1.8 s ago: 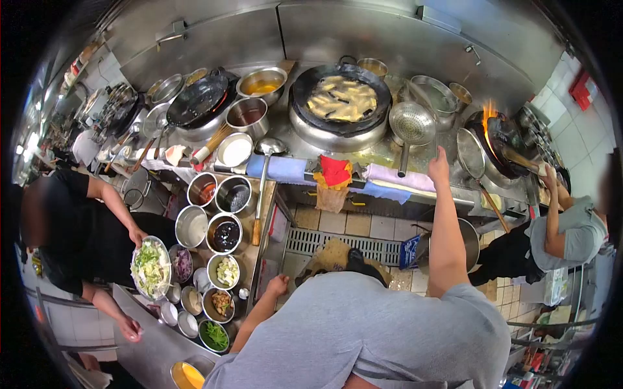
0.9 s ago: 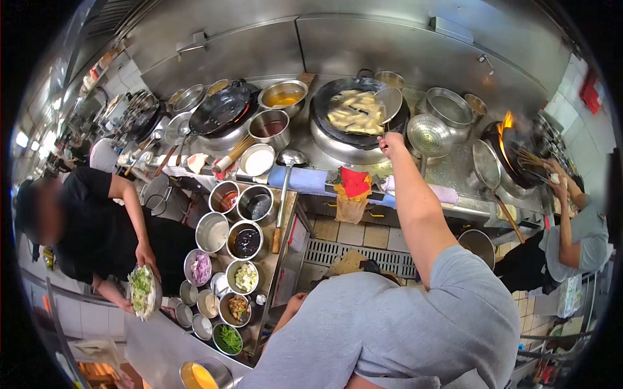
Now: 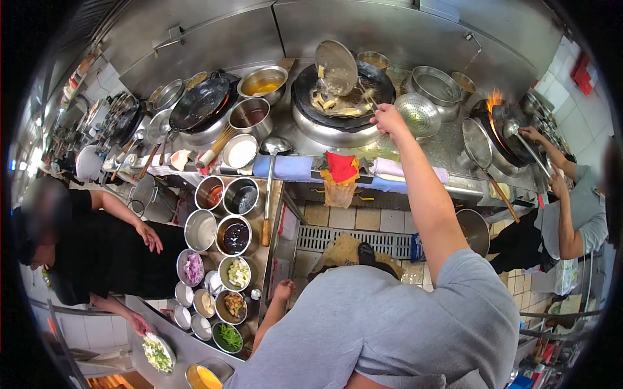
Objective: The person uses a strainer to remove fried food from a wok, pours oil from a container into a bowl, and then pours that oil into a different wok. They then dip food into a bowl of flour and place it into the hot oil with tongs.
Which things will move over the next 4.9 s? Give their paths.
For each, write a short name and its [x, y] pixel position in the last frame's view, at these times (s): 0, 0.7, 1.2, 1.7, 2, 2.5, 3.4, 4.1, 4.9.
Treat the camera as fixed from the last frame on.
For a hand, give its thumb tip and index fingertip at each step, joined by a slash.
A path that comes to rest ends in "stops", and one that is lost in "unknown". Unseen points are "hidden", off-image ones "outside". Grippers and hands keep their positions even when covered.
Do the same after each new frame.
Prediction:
wire mesh strainer: [337, 69] [356, 92] [331, 77] [368, 64] [393, 63] [358, 81] [347, 71] [405, 41] [418, 51]
left hand: [292, 279]/[291, 278] [295, 280]/[296, 279] [295, 280]/[295, 280] [295, 276]/[294, 275] [297, 282]/[297, 281] [308, 269]/[306, 267] [312, 263]/[311, 263] [312, 293]/[312, 292] [337, 316]/[337, 318]
right hand: [377, 109]/[376, 104] [372, 121]/[371, 118] [372, 113]/[367, 109] [400, 108]/[399, 104] [414, 103]/[412, 101] [385, 111]/[386, 111] [400, 113]/[394, 110] [424, 86]/[425, 80] [442, 95]/[436, 95]

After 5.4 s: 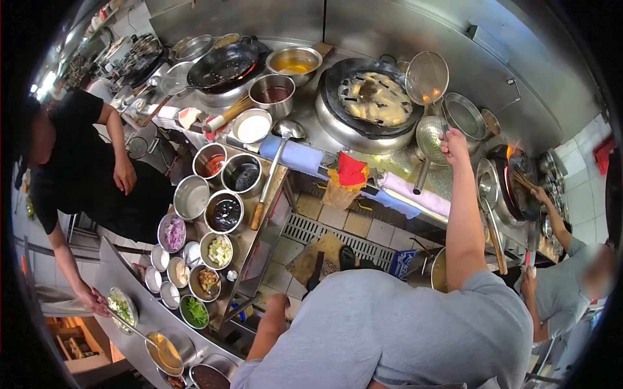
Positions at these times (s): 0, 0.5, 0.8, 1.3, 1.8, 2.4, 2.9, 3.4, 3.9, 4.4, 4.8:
wire mesh strainer: [427, 79] [408, 80] [418, 86] [440, 92] [401, 91] [377, 87] [401, 90] [453, 66] [445, 65] [409, 105] [387, 104]
left hand: [286, 304]/[283, 303] [298, 232]/[296, 231] [322, 229]/[315, 223] [293, 318]/[291, 318] [281, 312]/[282, 314] [286, 313]/[288, 314] [290, 297]/[290, 298] [300, 293]/[299, 295] [303, 286]/[302, 288] [295, 240]/[295, 242] [285, 272]/[285, 274]
right hand: [447, 130]/[447, 126] [428, 130]/[423, 132] [437, 142]/[434, 140] [449, 136]/[448, 132] [408, 127]/[405, 121] [413, 132]/[409, 133] [431, 142]/[425, 143] [464, 115]/[463, 112] [465, 120]/[464, 116] [441, 135]/[439, 135] [416, 131]/[410, 130]

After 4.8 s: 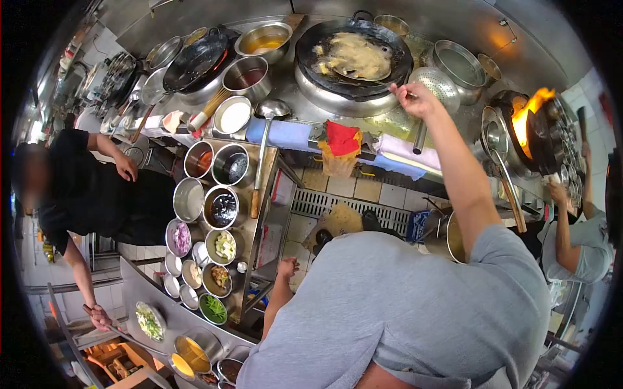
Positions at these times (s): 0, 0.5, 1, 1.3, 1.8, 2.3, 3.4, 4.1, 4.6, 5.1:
wire mesh strainer: [362, 62] [362, 51] [347, 62] [358, 65] [354, 50] [447, 67] [420, 28] [352, 47] [462, 57] [452, 20]
fried eggplant strips: [354, 55] [354, 52] [337, 62] [350, 66] [352, 50] [444, 67] [432, 96] stops
left hand: [295, 253]/[295, 255] [291, 254]/[291, 255] [294, 253]/[295, 254] [294, 239]/[295, 240] [307, 234]/[308, 233] [304, 235]/[305, 237] [306, 242]/[309, 241] [316, 250]/[319, 255] [351, 200]/[348, 195] [393, 186]/[386, 184]
right hand: [401, 85]/[394, 85] [408, 78]/[407, 77] [409, 98]/[404, 96] [417, 101]/[414, 100] [407, 93]/[401, 92] [478, 125]/[478, 123] [452, 93]/[451, 84] [387, 99]/[387, 96] [483, 126]/[482, 121] [484, 79]/[482, 72]

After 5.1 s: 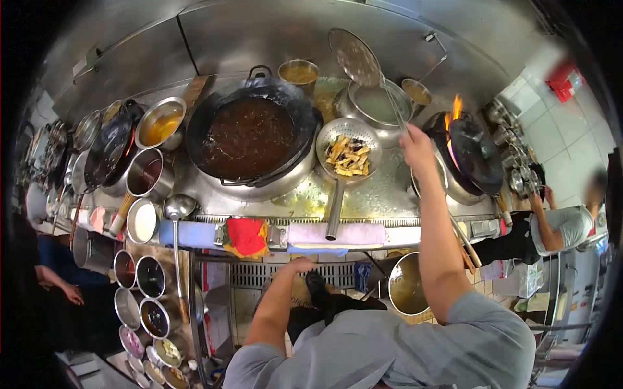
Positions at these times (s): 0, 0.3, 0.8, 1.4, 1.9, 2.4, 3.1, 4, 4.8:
wire mesh strainer: [356, 59] [317, 73] [371, 49] [419, 132] [401, 332] outside [473, 298] [352, 163] [352, 163]
perforated steel skimmer: [348, 150] [348, 150] [349, 160] [355, 161] [419, 316] outside [423, 292] [350, 147] [350, 147]
fried eggplant strips: [349, 156] [349, 156] [350, 164] [358, 170] [420, 355] outside outside hidden hidden
left hand: [316, 267]/[310, 263] [323, 236]/[333, 238] [347, 208]/[345, 211] [333, 230]/[327, 233] [353, 360]/[355, 365] outside [359, 363]/[363, 362] [310, 258]/[313, 252] [328, 298]/[328, 297]
right hand: [404, 133]/[402, 123] [360, 118]/[358, 111] [403, 162]/[408, 150] [393, 255]/[400, 244] outside outside outside [352, 376]/[353, 375] outside

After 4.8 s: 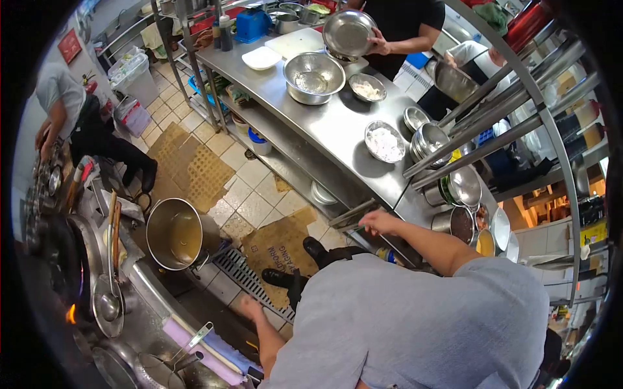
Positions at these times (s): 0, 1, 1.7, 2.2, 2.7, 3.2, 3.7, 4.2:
steel bowl of floured food: [385, 143] [289, 241] outside stops
left hand: [248, 295]/[248, 293] [299, 329]/[300, 327] [336, 361]/[334, 358] [362, 330]/[362, 327] [350, 329]/[349, 327] [348, 371]/[347, 379] [358, 378]/[360, 385] outside
right hand: [364, 220]/[362, 225] [308, 218]/[306, 216] outside/[266, 387] [261, 344]/[258, 341] [284, 372]/[283, 366] [286, 347]/[286, 341] [298, 331]/[296, 327] outside

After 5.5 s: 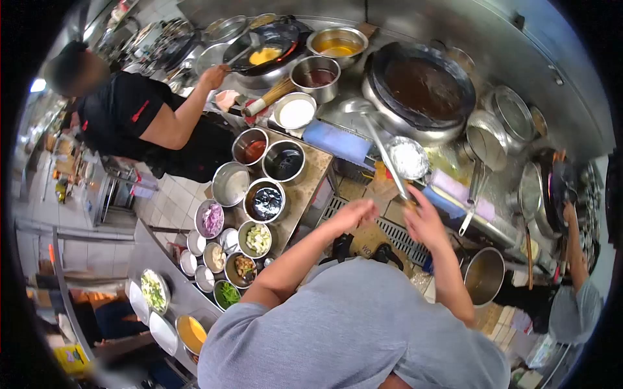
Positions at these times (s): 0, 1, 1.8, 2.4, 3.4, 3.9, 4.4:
steel bowl of floured food: [406, 158] [406, 158] [406, 158] [406, 158] [397, 161] [386, 149] [386, 132]
long ladle with wooden handle: [383, 151] [323, 155] stops
long metal tongs: hidden hidden hidden [378, 232] [471, 159] [448, 134] [479, 102]
flour-coated food piece: hidden hidden hidden hidden hidden [390, 139] [387, 95]
left hand: [370, 201]/[377, 206] [336, 273]/[338, 260] [408, 283]/[408, 284] [411, 245]/[413, 239] [383, 171]/[383, 165] [372, 159]/[371, 153] [371, 143]/[369, 138]
right hand: [406, 211]/[409, 186] [473, 255]/[474, 253] [476, 267]/[481, 268] [427, 279]/[429, 266] [523, 172]/[515, 150] [506, 143]/[496, 121] [562, 141]/[551, 111]

